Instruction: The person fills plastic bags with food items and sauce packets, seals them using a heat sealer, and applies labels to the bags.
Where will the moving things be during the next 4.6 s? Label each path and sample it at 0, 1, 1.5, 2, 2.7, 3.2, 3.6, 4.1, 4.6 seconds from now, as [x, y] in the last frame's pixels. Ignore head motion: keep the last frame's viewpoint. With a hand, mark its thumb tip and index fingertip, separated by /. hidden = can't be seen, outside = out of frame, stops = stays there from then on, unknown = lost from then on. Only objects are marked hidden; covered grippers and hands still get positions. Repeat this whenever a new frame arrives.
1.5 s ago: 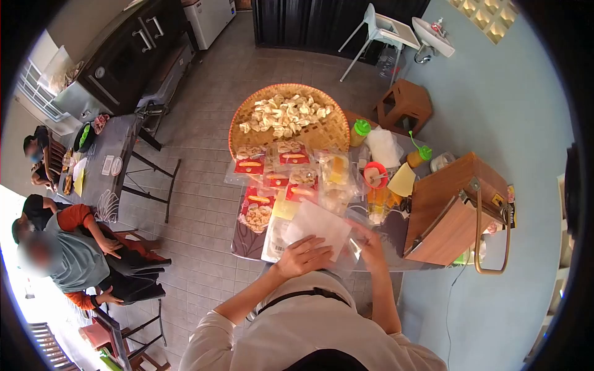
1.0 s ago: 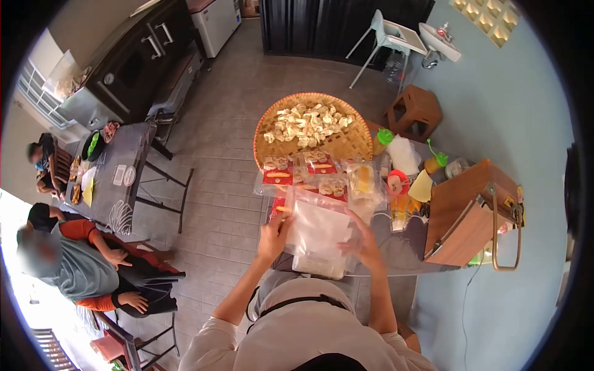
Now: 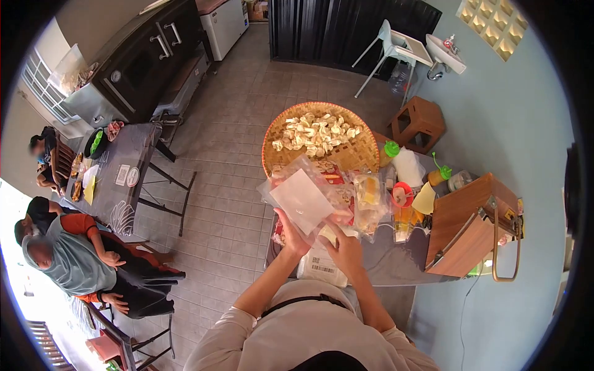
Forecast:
clear plastic bag with label: [301, 198] [319, 218] [321, 221] [313, 220] [312, 223] [305, 215] [312, 221] [283, 205] [262, 197]
left hand: [272, 209]/[302, 195] [292, 228]/[324, 219] [272, 211]/[308, 200] [269, 212]/[300, 201] [272, 216]/[297, 209] [279, 220]/[303, 208] [279, 215]/[303, 206] [249, 203]/[273, 189] [228, 197]/[248, 186]
right hand: [324, 239]/[329, 220] [315, 240]/[306, 221] [310, 242]/[301, 224] [305, 238]/[300, 216] [303, 234]/[294, 216] [303, 237]/[295, 217] [312, 241]/[302, 221] [329, 235]/[316, 220] [327, 167]/[324, 157]

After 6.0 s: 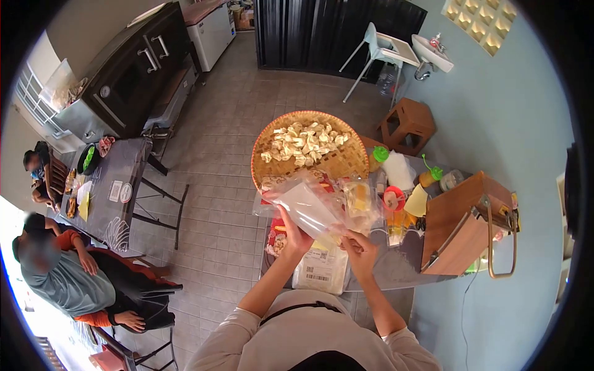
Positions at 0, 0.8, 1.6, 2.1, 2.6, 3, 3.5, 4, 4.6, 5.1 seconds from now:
clear plastic bag with label: [308, 209] [330, 239] [299, 221] [266, 216] [265, 215] [264, 213] [273, 208] [283, 201] [318, 225] [326, 238]
pale dumpling: [336, 236] [313, 227] [267, 217] [237, 214] [238, 212] [238, 211] [247, 207] [257, 202] [295, 220] hidden
pale dumpling: hidden hidden hidden hidden [298, 158] [298, 157] [298, 157] [332, 208] [342, 247] [320, 234]
left hand: [277, 204]/[305, 192] [302, 230]/[336, 228] [271, 215]/[288, 206] [241, 212]/[254, 204] unknown
right hand: [345, 238]/[344, 230] [328, 241]/[323, 222] [321, 250]/[314, 239] [311, 170]/[311, 164] [298, 163]/[301, 155] [293, 164]/[290, 158] [301, 155]/[301, 151] [341, 214]/[339, 205] [348, 259]/[348, 246] [339, 262]/[335, 244]

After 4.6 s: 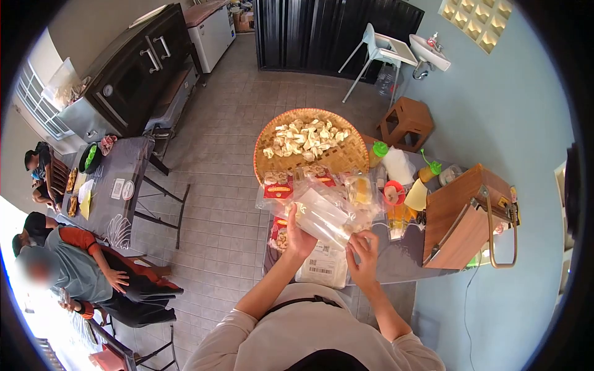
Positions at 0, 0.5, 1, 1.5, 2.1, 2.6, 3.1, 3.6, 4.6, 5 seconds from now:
clear plastic bag with label: [321, 213] [330, 227] [337, 227] [340, 225] [315, 214] [245, 204] [257, 209] [262, 201] [325, 231] [331, 237]
pale dumpling: [345, 236] [323, 222] [332, 219] hidden hidden hidden hidden hidden hidden hidden
pale dumpling: [309, 156] [309, 156] [309, 156] [309, 156] [309, 156] [309, 156] [306, 154] [303, 163] [328, 223] hidden
left hand: [293, 204]/[312, 198] [310, 217]/[330, 215] [317, 218]/[335, 214] [320, 221]/[338, 218] [294, 212]/[310, 210] [222, 206]/[230, 198] [235, 207]/[244, 201] [242, 199]/[252, 193] [307, 230]/[323, 225] [310, 231]/[324, 226]
right hand: [351, 247]/[351, 234] [342, 250]/[338, 232] [340, 245]/[342, 221] [332, 239]/[332, 212] [312, 233]/[313, 209] [309, 157]/[308, 153] [304, 160]/[311, 154] [301, 161]/[307, 153] [332, 250]/[337, 220] [338, 250]/[335, 233]

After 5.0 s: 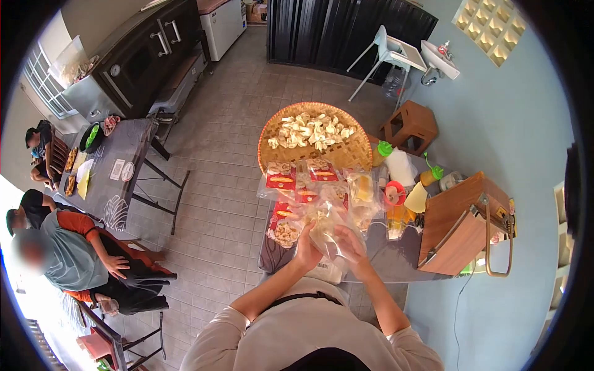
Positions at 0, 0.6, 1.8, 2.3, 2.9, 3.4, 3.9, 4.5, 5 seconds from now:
clear plastic bag with label: [332, 230] [332, 237] [340, 241] [336, 234] [335, 235] [333, 233] [329, 233] [321, 225] [272, 205]
left hand: [312, 222]/[326, 218] [314, 222]/[329, 219] [319, 231]/[332, 229] [312, 223]/[325, 220] [313, 224]/[330, 221] [309, 224]/[326, 219] [305, 221]/[324, 216] [296, 218]/[316, 214] [246, 203]/[258, 191]
right hand: [339, 243]/[337, 226] [336, 255]/[333, 243] [336, 241]/[335, 227] [332, 248]/[343, 218] [336, 240]/[347, 216] [333, 247]/[341, 220] [332, 248]/[340, 220] [323, 246]/[322, 224] [335, 178]/[333, 170]

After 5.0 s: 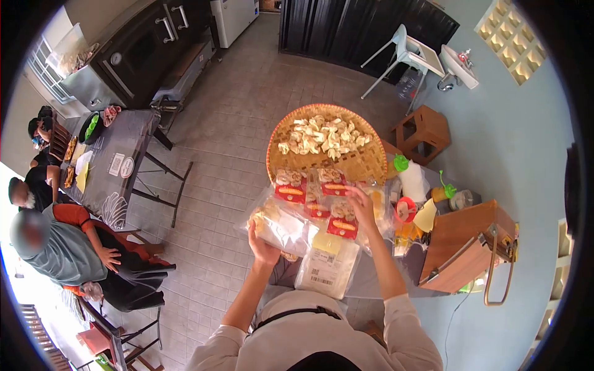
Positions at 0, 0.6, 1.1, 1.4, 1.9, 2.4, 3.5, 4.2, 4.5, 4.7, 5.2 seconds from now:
clear plastic bag with label: [280, 225] [284, 211] [296, 207] [306, 213] [331, 226] [336, 235] [348, 254] [287, 224] [253, 216] [248, 221] [255, 224]
pale dumpling: hidden [332, 152] [348, 164] [355, 222] [356, 254] [332, 223] hidden hidden hidden hidden hidden
pale dumpling: [284, 147] [284, 147] [284, 147] [284, 147] [284, 147] [284, 147] [284, 147] [284, 147] [284, 147] [284, 147] [296, 146]
left hand: [253, 221]/[267, 209] [258, 205]/[267, 194] [269, 202]/[285, 193] [279, 206]/[294, 194] [298, 221]/[317, 210] [301, 227]/[324, 215] [324, 242]/[344, 232] [253, 218]/[272, 202] [221, 219]/[236, 203] [219, 224]/[233, 209] [226, 225]/[240, 211]
right hand: [349, 196]/[347, 187] [331, 156]/[336, 150] [353, 166]/[352, 166] [362, 225]/[363, 211] [362, 254]/[363, 246] [370, 262]/[373, 253] [338, 273]/[337, 264] [331, 246]/[324, 236] [311, 176]/[310, 163] [289, 156]/[284, 138] [297, 151]/[298, 144]

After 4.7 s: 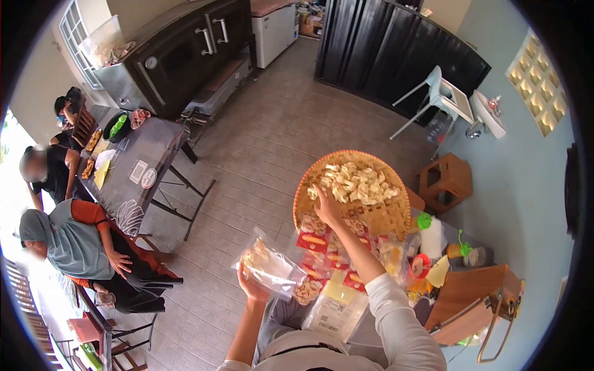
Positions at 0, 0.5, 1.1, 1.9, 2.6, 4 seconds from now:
clear plastic bag with label: [269, 266] [275, 270] [319, 273] [355, 296] [366, 310] [361, 307]
pale dumpling: [313, 192] [326, 195] [379, 269] [367, 316] [352, 315] hidden
left hand: [239, 265]/[256, 252] [246, 266]/[262, 254] [288, 264]/[307, 252] [325, 294]/[349, 278] [339, 301]/[361, 289] [340, 303]/[363, 294]
right hand: [317, 204]/[315, 186] [326, 201]/[329, 193] [383, 276]/[381, 264] [369, 340]/[379, 312] [359, 336]/[362, 317] [360, 331]/[361, 315]

